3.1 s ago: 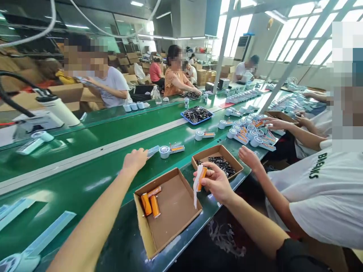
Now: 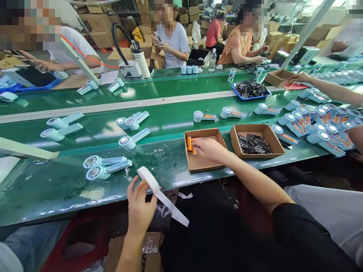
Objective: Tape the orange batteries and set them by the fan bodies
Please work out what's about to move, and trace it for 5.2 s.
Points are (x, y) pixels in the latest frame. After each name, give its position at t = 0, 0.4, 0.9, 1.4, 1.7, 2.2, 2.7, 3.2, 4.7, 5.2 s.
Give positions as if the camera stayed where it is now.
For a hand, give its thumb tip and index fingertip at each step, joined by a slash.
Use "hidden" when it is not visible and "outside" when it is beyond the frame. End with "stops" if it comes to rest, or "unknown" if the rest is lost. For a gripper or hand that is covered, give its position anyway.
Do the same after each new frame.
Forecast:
white tape roll: (148, 180) (162, 179) (182, 177) (185, 175) (184, 171) (160, 169) (160, 169) (160, 169) hidden hidden
orange battery: hidden (203, 141) (207, 159) (202, 173) (209, 163) (228, 157) (232, 162) (259, 166) hidden (217, 116)
light blue fan body: (136, 121) (136, 121) (136, 121) (136, 121) (136, 121) (136, 121) (136, 121) (168, 115) (206, 109) (208, 115)
left hand: (157, 186)/(155, 182) (165, 188)/(165, 185) (176, 186)/(185, 180) (179, 186)/(191, 178) (191, 179)/(195, 167) (162, 177)/(161, 168) (137, 142)/(135, 137) (167, 122)/(166, 123) unknown
right hand: (195, 151)/(192, 150) (207, 141)/(206, 141) (202, 168)/(200, 164) (201, 181)/(201, 178) (205, 165)/(210, 159) (228, 157)/(234, 146) (231, 165)/(243, 166) (258, 166)/(271, 168) (217, 119)/(216, 122) unknown

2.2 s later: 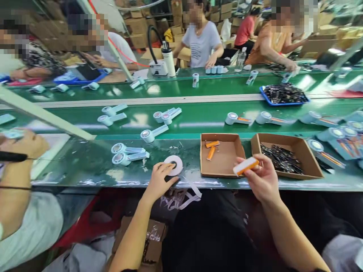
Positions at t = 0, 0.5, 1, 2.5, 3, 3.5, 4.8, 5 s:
white tape roll: (173, 165) (172, 165) (172, 165) hidden hidden (166, 169) (195, 173) (196, 176)
orange battery: (247, 167) (250, 173) (283, 184) hidden (240, 120) stops
orange battery: (213, 144) (213, 144) (213, 144) (213, 144) (213, 144) (213, 144) (216, 174) (227, 169)
light blue fan body: (171, 116) (171, 116) (187, 114) (229, 112) (243, 110) stops
light blue fan body: (162, 115) (162, 115) (162, 115) hidden hidden (204, 117) stops
left hand: (174, 173)/(174, 164) (156, 136)/(155, 131) (185, 120)/(184, 121) unknown
right hand: (247, 168)/(255, 156) (248, 176)/(263, 181) (282, 184)/(299, 190) (238, 124)/(237, 126) unknown

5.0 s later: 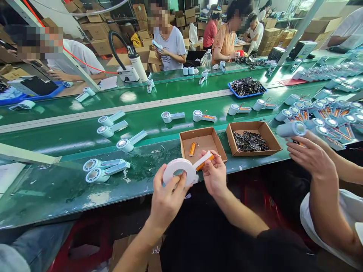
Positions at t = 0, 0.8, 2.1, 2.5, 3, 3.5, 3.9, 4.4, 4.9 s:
white tape roll: (179, 175) (152, 164) (152, 164) (152, 164) (152, 164) (152, 164) (152, 164) hidden hidden
orange battery: (205, 161) (227, 165) (198, 121) (202, 121) (208, 120) stops
light blue fan body: (172, 116) (179, 114) (193, 120) (194, 120) (202, 118) stops
pair of light blue fan bodies: (111, 124) (111, 124) (111, 124) (111, 124) (129, 115) (138, 117) (116, 169) (107, 189) (107, 189)
light blue fan body with battery and circuit board: hidden (228, 138) (228, 138) (228, 138) (228, 138) (228, 138) (228, 138) (228, 138) (237, 141)
left hand: (185, 182)/(190, 173) (177, 118)/(177, 115) (191, 115)/(191, 115) (193, 115)/(194, 115) (139, 125)/(135, 121) (141, 120)/(138, 117) (115, 174)/(116, 169) unknown
right hand: (203, 162)/(205, 154) (229, 169)/(230, 152) (195, 121)/(195, 119) (192, 124)/(195, 122) (217, 152)/(210, 148) (221, 164)/(215, 159) (222, 165)/(219, 164) (242, 144)/(238, 142) (249, 153)/(247, 148)

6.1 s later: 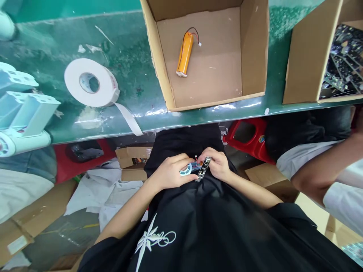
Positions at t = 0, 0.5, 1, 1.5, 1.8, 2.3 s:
light blue fan body with battery and circuit board: (193, 168) (201, 160) (195, 165) (195, 165) (194, 163) (205, 156)
left hand: (197, 176)/(196, 164) (197, 164)/(194, 167) (195, 168)/(192, 170) (194, 161)/(190, 166) (198, 147)/(192, 157) (215, 146)/(208, 155)
right hand: (204, 156)/(199, 162) (206, 153)/(202, 154) (207, 166)/(196, 161) (216, 159)/(211, 158) (204, 167)/(201, 167) (211, 162)/(210, 161)

